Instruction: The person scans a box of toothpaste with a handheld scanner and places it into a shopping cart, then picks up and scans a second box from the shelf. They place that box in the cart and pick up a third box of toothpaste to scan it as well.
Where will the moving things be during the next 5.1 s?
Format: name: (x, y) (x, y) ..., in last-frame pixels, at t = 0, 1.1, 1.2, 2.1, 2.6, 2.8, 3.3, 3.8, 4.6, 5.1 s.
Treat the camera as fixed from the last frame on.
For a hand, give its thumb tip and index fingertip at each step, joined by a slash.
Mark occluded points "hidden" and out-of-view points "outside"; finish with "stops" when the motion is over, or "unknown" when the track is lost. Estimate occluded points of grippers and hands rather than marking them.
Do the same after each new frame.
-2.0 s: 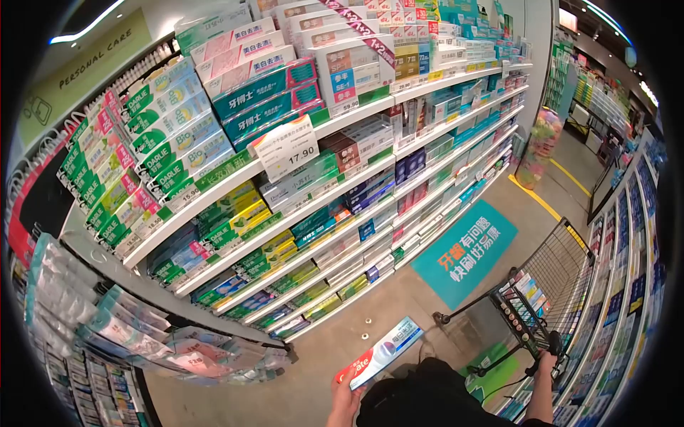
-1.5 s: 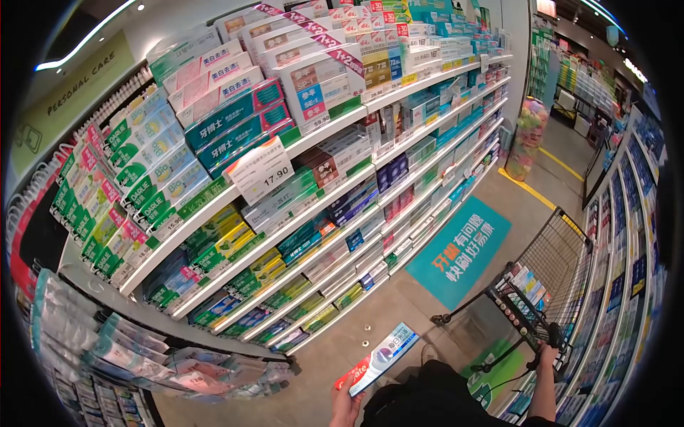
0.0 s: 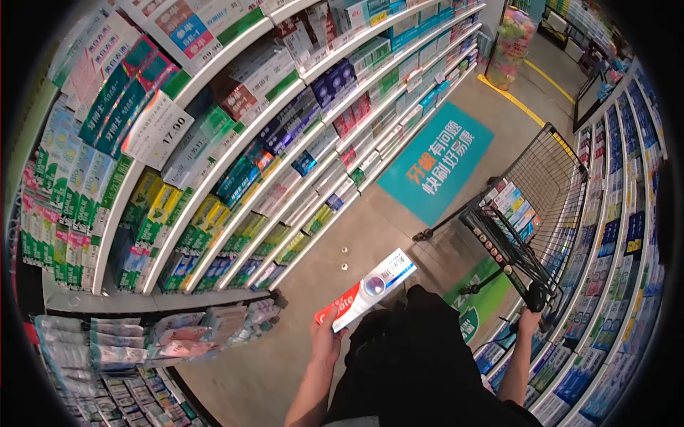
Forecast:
red and light blue Colgate toothpaste box: (366, 290) (406, 264) (405, 262) (412, 260) (419, 259) (419, 258) (421, 255) (411, 250) (465, 156) (470, 137)
black handheld barcode scanner: (535, 297) (558, 267) (559, 264) (552, 215) (552, 214) (552, 213) (556, 204) (557, 200) (548, 197) (547, 194)
black wire shopping cart: (524, 210) (536, 188) (538, 187) (543, 168) (545, 164) (546, 163) (549, 157) (550, 152) (567, 161) (565, 154)
left hand: (331, 306)/(333, 305) (376, 282)/(374, 283) (377, 280)/(375, 281) (383, 283)/(380, 285) (393, 279)/(387, 283) (393, 279)/(388, 282) (395, 273)/(389, 276) (385, 270)/(380, 273) (443, 178)/(449, 153) (451, 149)/(456, 128)
right hand: (524, 307)/(527, 304) (548, 280)/(551, 272) (549, 277)/(552, 268) (546, 230)/(545, 222) (546, 227)/(548, 218) (548, 227)/(549, 219) (551, 218)/(554, 211) (550, 213)/(554, 205) (544, 210)/(546, 205) (543, 206)/(547, 201)

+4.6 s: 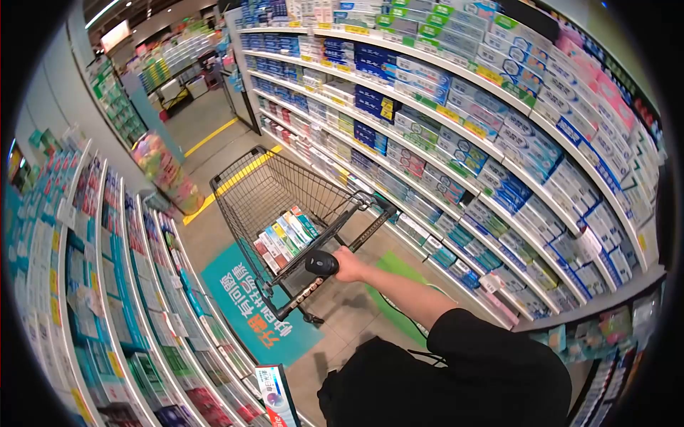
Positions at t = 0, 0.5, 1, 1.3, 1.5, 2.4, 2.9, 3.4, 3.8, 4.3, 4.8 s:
red and light blue Colgate toothpaste box: (278, 400) (256, 386) (262, 330) (271, 313) (275, 305) (279, 329) (280, 335) (242, 313) (217, 302) (204, 279) (198, 259)
black handheld barcode scanner: (322, 264) (317, 259) (310, 249) (308, 221) (306, 221) (295, 216) (285, 221) (290, 216) (289, 213) (272, 206) (263, 186)
black wire shopping cart: (286, 224) (279, 218) (277, 193) (278, 181) (277, 177) (240, 211) (231, 215) (228, 217) (221, 215) (211, 199) (211, 176)
left hand: outside/(276, 420) (271, 414)/(249, 403) (253, 351)/(255, 351) (263, 338)/(265, 334) (268, 329)/(269, 327) (281, 355)/(284, 359) (286, 362)/(292, 367) (242, 338)/(250, 344) (214, 324)/(222, 329) (196, 301)/(200, 306) (187, 276)/(190, 284)
right hand: (335, 273)/(330, 269) (330, 268)/(325, 262) (323, 254)/(311, 243) (320, 232)/(314, 224) (319, 226)/(316, 219) (304, 226)/(300, 224) (294, 230)/(291, 226) (297, 227)/(294, 216) (294, 224)/(292, 210) (279, 220)/(274, 207) (269, 199)/(265, 185)

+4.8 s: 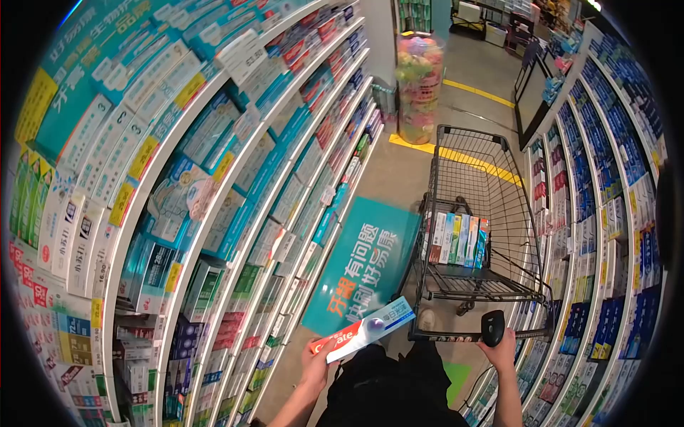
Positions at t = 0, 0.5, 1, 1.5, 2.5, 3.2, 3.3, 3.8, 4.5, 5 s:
red and light blue Colgate toothpaste box: (363, 331) (421, 305) (432, 305) (425, 326) (366, 346) (345, 333) (346, 331) (359, 317) (430, 277) (430, 248)
black handheld barcode scanner: (493, 328) (511, 278) (508, 250) (511, 226) (502, 251) (490, 275) (490, 276) (489, 277) (498, 247) (500, 211)
black wire shopping cart: (476, 224) (510, 194) (512, 177) (509, 187) (492, 205) (479, 224) (479, 224) (503, 206) (525, 178) (515, 160)
left hand: (332, 340)/(327, 339) (393, 323)/(386, 325) (410, 329)/(404, 330) (403, 351)/(400, 355) (344, 371)/(340, 372) (319, 348)/(318, 348) (320, 346)/(319, 346) (325, 334)/(323, 334) (404, 293)/(398, 295) (409, 266)/(404, 269)
right hand: (480, 345)/(494, 331) (504, 292)/(513, 283) (513, 262)/(516, 245) (515, 236)/(515, 226) (503, 260)/(506, 251) (486, 291)/(490, 287) (486, 292)/(490, 288) (488, 291)/(493, 279) (500, 254)/(507, 232) (503, 222)/(506, 200)

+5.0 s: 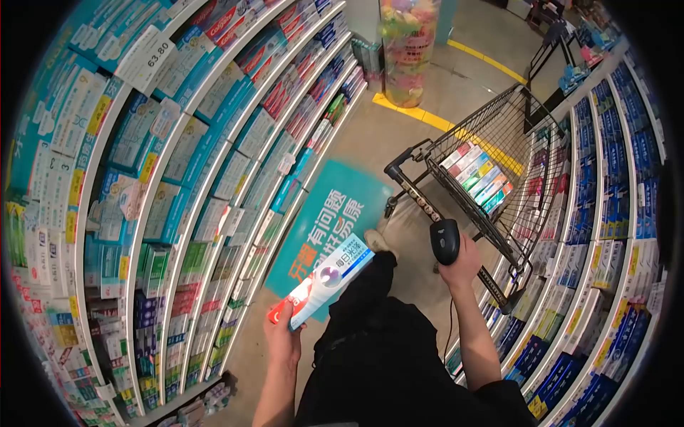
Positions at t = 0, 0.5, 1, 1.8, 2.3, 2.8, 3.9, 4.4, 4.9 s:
red and light blue Colgate toothpaste box: (323, 282) (372, 216) (384, 186) (449, 176) (450, 181) (431, 133) (378, 71) (378, 43) (385, 38)
black handheld barcode scanner: (445, 241) (474, 198) (495, 157) (516, 110) (527, 93) (529, 83) (522, 70) (516, 58) (519, 61)
black wire shopping cart: (486, 176) (494, 130) (506, 98) (524, 67) (518, 58) (513, 46) (496, 32) (491, 23) (484, 26)
left hand: (286, 303)/(286, 302) (337, 232)/(336, 235) (352, 201)/(349, 203) (439, 194)/(429, 199) (444, 205)/(436, 210) (419, 147)/(412, 154) (358, 71)/(357, 81) (362, 41)/(359, 50) (372, 37)/(368, 46)
right hand: (447, 254)/(457, 230) (476, 211)/(482, 185) (500, 172)/(503, 147) (523, 123)/(523, 101) (531, 104)/(532, 101) (530, 92)/(531, 89) (521, 76)/(522, 73) (515, 64)/(516, 60) (516, 67)/(520, 65)

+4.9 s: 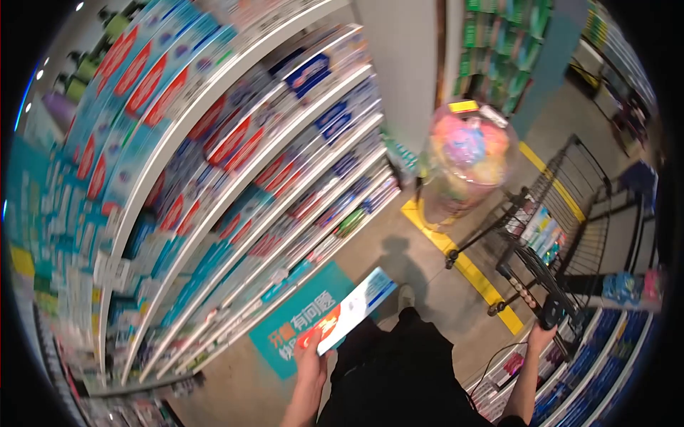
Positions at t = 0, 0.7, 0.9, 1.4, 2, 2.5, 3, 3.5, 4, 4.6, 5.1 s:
red and light blue Colgate toothpaste box: (347, 313) (283, 301) (267, 282) (235, 228) (234, 219) stops
black handheld barcode scanner: (553, 311) (532, 322) (526, 323) (507, 327) (496, 336) stops
black wire shopping cart: (553, 227) (529, 249) (528, 246) (509, 249) stops
left hand: (315, 331)/(313, 329) (245, 318)/(255, 318) (235, 299)/(237, 297) (213, 251)/(208, 249) (211, 237)/(209, 235) (214, 231)/(212, 231) (214, 232)/(209, 229) (215, 232)/(209, 229) (216, 232)/(209, 229) (216, 232)/(208, 230) (215, 238)/(206, 234)
right hand: (540, 321)/(550, 317) (518, 331)/(525, 325) (511, 331)/(519, 325) (491, 336)/(499, 328) (481, 345)/(488, 337) stops

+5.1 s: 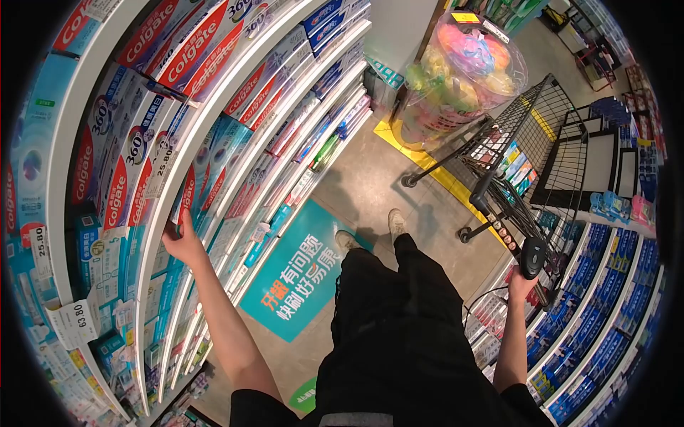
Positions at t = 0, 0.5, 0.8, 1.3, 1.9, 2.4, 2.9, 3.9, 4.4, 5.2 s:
red and light blue Colgate toothpaste box: (197, 173) (196, 171) (196, 172) (195, 171) (196, 169) (195, 169) (195, 168) (206, 151) stops
black wire shopping cart: (527, 167) (527, 167) (527, 167) (527, 167) (527, 166) (527, 166) (527, 166) (499, 159) stops
left hand: (182, 211)/(169, 211) (181, 216)/(169, 212) (180, 216)/(175, 218) (180, 219)/(170, 215) (182, 216)/(178, 219) (183, 214)/(181, 219) (183, 212)/(178, 215) (217, 159)/(185, 150) (209, 148)/(176, 149) (210, 166)/(183, 149)

